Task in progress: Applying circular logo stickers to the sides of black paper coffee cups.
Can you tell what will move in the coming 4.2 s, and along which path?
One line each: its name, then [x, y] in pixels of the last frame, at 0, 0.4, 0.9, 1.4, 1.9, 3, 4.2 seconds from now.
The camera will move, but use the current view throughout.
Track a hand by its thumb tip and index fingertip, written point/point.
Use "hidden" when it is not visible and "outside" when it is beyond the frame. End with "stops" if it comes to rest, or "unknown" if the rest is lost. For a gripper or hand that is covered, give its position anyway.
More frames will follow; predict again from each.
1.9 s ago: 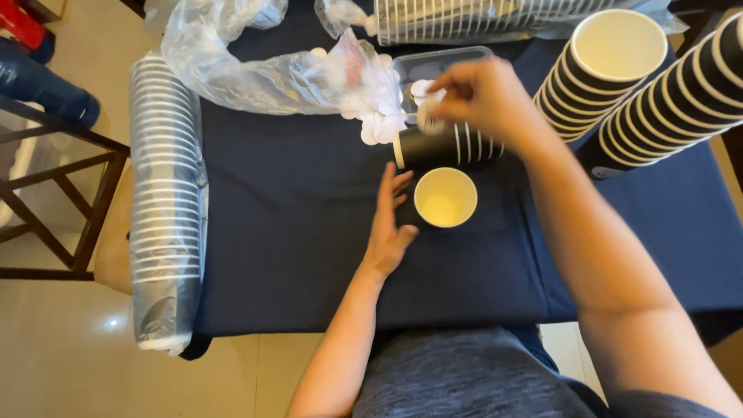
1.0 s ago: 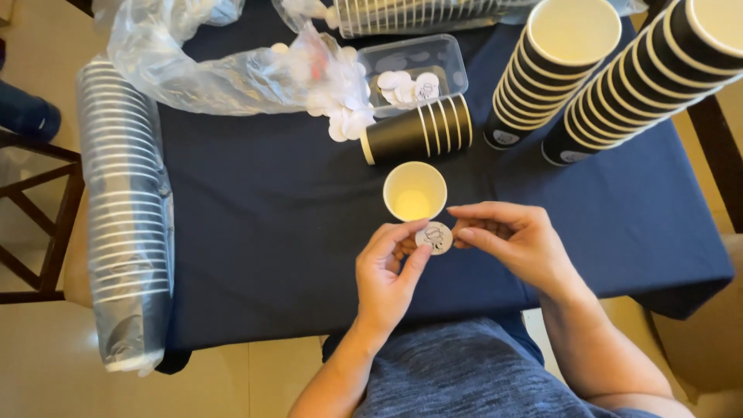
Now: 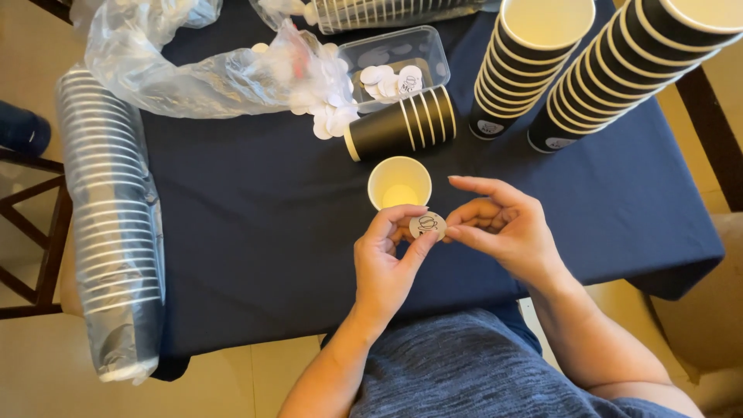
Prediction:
right hand: [450, 235]/[451, 179] [452, 237]/[454, 172] [453, 242]/[454, 177] [451, 243]/[449, 175] [451, 245]/[447, 175] [451, 245]/[454, 171] [452, 250]/[459, 162]

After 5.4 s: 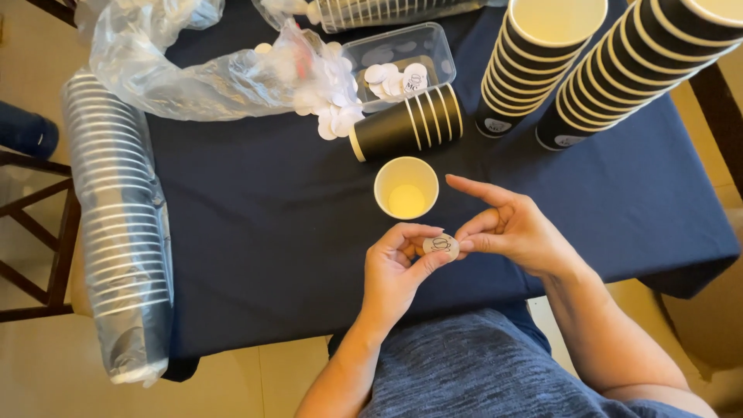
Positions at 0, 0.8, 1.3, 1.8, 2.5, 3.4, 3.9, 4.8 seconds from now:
black paper cup: [406, 188] [406, 188] [406, 188] [406, 188] [406, 188] [406, 188] [406, 188] [419, 208]
round white logo sticker: [441, 246] [441, 251] [440, 249] [424, 238] [433, 231] [450, 192] [459, 192] [467, 218]
white sticker backing paper: hidden hidden hidden hidden [429, 232] [311, 127] hidden hidden
left hand: [456, 255]/[443, 229] [454, 259]/[443, 228] [450, 253]/[452, 233] [440, 242]/[433, 227] [429, 224]/[432, 214] [312, 131]/[309, 124] [377, 214]/[354, 159] [434, 232]/[418, 192]
right hand: [461, 249]/[452, 180] [456, 253]/[442, 193] [454, 248]/[443, 202] [447, 231]/[442, 236] [438, 223]/[441, 227] [466, 194]/[470, 197] [470, 191]/[474, 197] [483, 213]/[483, 219]

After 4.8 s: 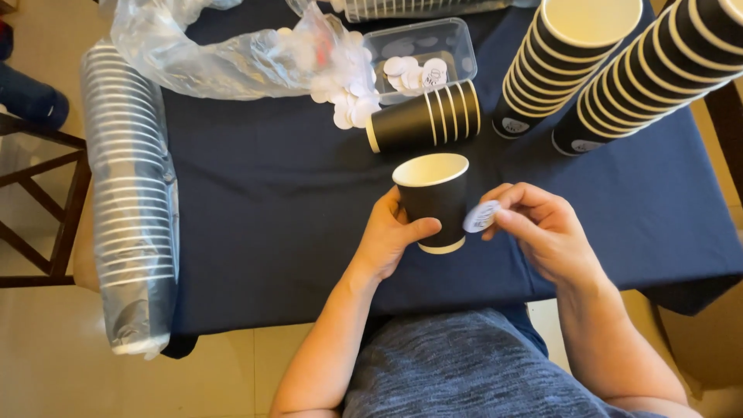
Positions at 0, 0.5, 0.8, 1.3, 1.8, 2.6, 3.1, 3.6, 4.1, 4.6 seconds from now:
black paper cup: [434, 202] [437, 206] [434, 206] [435, 205] [435, 206] [435, 205] [449, 217] stops
round white logo sticker: [482, 216] [449, 223] [446, 219] [447, 217] [447, 217] [443, 216] [453, 226] stops
left hand: [446, 228]/[432, 187] [435, 206]/[428, 180] [424, 205]/[405, 172] [423, 208]/[402, 172] [437, 212]/[401, 173] [437, 214]/[401, 172] [443, 217]/[417, 174] [427, 210]/[417, 173] stops
right hand: [499, 212]/[498, 218] [463, 217]/[463, 223] [459, 216]/[458, 221] [460, 213]/[459, 219] [459, 212]/[459, 218] [455, 211]/[468, 211] [449, 213]/[456, 166] [451, 223]/[462, 174] [439, 227]/[464, 172] [445, 240]/[454, 155]

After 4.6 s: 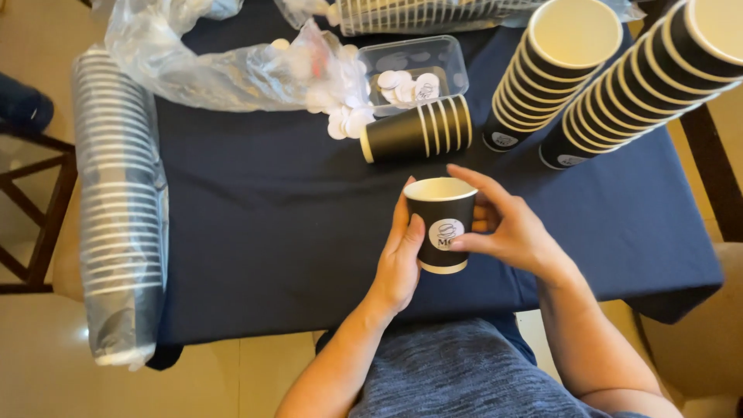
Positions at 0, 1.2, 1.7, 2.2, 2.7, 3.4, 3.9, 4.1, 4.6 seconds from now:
black paper cup: [441, 224] [442, 217] [442, 215] [437, 212] [434, 219] [432, 204] [443, 186] [480, 150] [617, 7]
round white logo sticker: [446, 233] [447, 232] [449, 233] [448, 227] [440, 230] [437, 231] [445, 219] [473, 186] [571, 59]
left hand: [420, 220]/[412, 184] [424, 215]/[415, 176] [427, 218]/[420, 181] [423, 214]/[415, 180] [417, 216]/[415, 182] [451, 244]/[403, 182] [447, 242]/[404, 180] [436, 233]/[408, 182] [420, 228]/[412, 194]
right hand: [439, 251]/[447, 168] [455, 212]/[453, 182] [449, 220]/[451, 172] [434, 244]/[456, 151] [446, 226]/[446, 163] [459, 214]/[451, 190] [475, 205]/[472, 186] [507, 175]/[506, 157] [634, 44]/[651, 32]

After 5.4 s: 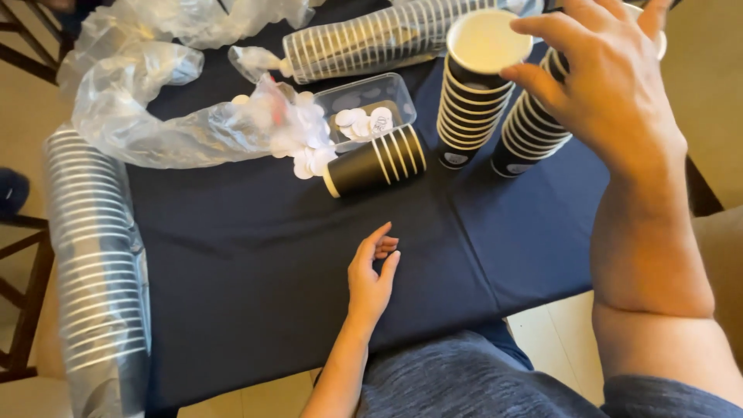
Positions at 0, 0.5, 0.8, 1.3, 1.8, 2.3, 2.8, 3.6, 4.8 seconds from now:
black paper cup: [354, 171] [354, 171] [354, 173] [344, 174] [341, 188] [286, 196] [377, 222] stops
short stack of black paper cups: [399, 154] [399, 154] [388, 162] [382, 165] [378, 179] [370, 172] stops
round white logo sticker: hidden [376, 118] [376, 118] [376, 118] [376, 118] [376, 118] [374, 116] [374, 118] [428, 221]
left hand: [393, 253]/[388, 225] [366, 208]/[345, 164] [359, 203]/[352, 141] [337, 203]/[341, 149] [336, 217]/[334, 170] [298, 230]/[273, 196] [397, 252]/[365, 206] [394, 259]/[363, 204] [398, 256]/[363, 198]
right hand: [501, 67]/[518, 30] [392, 192]/[360, 139] [394, 190]/[365, 132] [389, 198]/[363, 140] [388, 208]/[366, 159] [386, 201]/[370, 148] [378, 114]/[379, 103] [378, 122]/[379, 112] [432, 221]/[418, 195]

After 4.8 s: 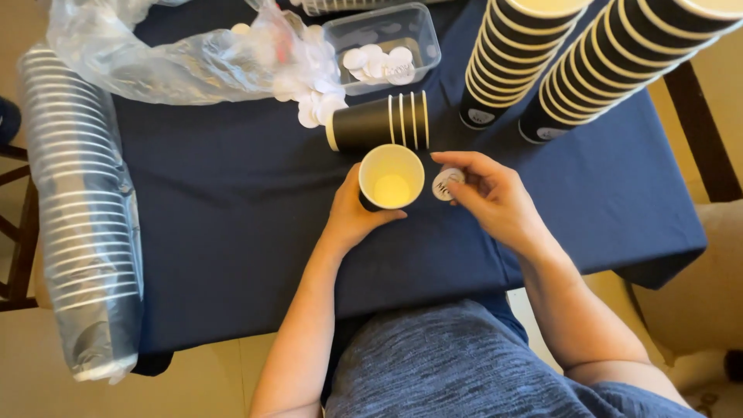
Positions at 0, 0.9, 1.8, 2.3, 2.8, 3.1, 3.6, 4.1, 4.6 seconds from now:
round white logo sticker: [448, 185] [412, 230] [413, 237] [420, 244] [420, 243] [420, 244] [421, 243] [425, 247] [424, 248]
left hand: [407, 220]/[375, 154] [414, 233]/[407, 211] [424, 240]/[414, 217] [430, 246]/[421, 225] [429, 246]/[420, 225] [431, 246]/[420, 226] [434, 247]/[424, 227] stops
right hand: [449, 185]/[437, 154] [433, 230]/[428, 197] [437, 240]/[432, 196] [440, 248]/[433, 193] [439, 249]/[432, 191] [441, 249]/[435, 188] [443, 249]/[437, 179] stops

